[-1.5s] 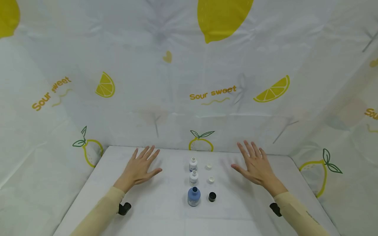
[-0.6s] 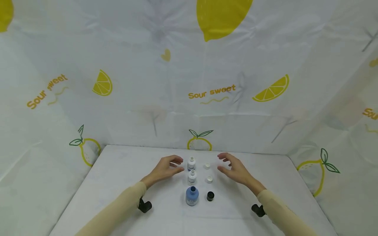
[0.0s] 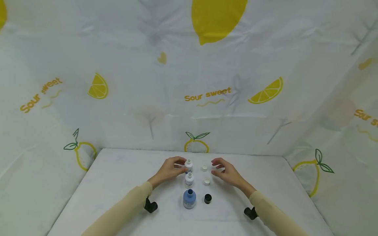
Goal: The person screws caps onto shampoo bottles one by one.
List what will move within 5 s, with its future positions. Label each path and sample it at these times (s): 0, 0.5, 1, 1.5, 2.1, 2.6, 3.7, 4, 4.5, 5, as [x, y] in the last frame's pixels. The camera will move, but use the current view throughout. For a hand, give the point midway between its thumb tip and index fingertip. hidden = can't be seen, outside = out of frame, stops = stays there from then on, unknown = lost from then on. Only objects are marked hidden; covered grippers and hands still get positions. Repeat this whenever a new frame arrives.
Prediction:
white bottle cap: [204, 168] [204, 168] [204, 168] [204, 168] [203, 165] [199, 159] [195, 156] stops
right hand: [217, 168] [216, 169] [212, 169] [208, 170] [207, 167] [202, 160] [198, 158] [198, 158] [195, 159] [195, 159]

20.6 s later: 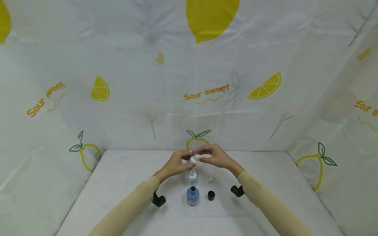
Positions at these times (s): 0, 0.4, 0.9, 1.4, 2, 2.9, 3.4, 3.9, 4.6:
left hand: [199, 161] [200, 161] [199, 161] [199, 161] [199, 161] [198, 162] [188, 167] [194, 177] [197, 179]
right hand: [200, 157] [200, 157] [200, 157] [200, 157] [202, 156] [213, 163] [215, 165] [216, 171] [215, 176]

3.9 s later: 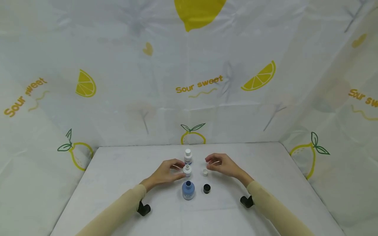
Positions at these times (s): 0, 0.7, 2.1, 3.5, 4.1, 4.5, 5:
white bottle cap: [205, 172] [205, 172] [206, 171] [195, 163] [194, 161] stops
right hand: [211, 165] [210, 170] [209, 174] [196, 165] stops

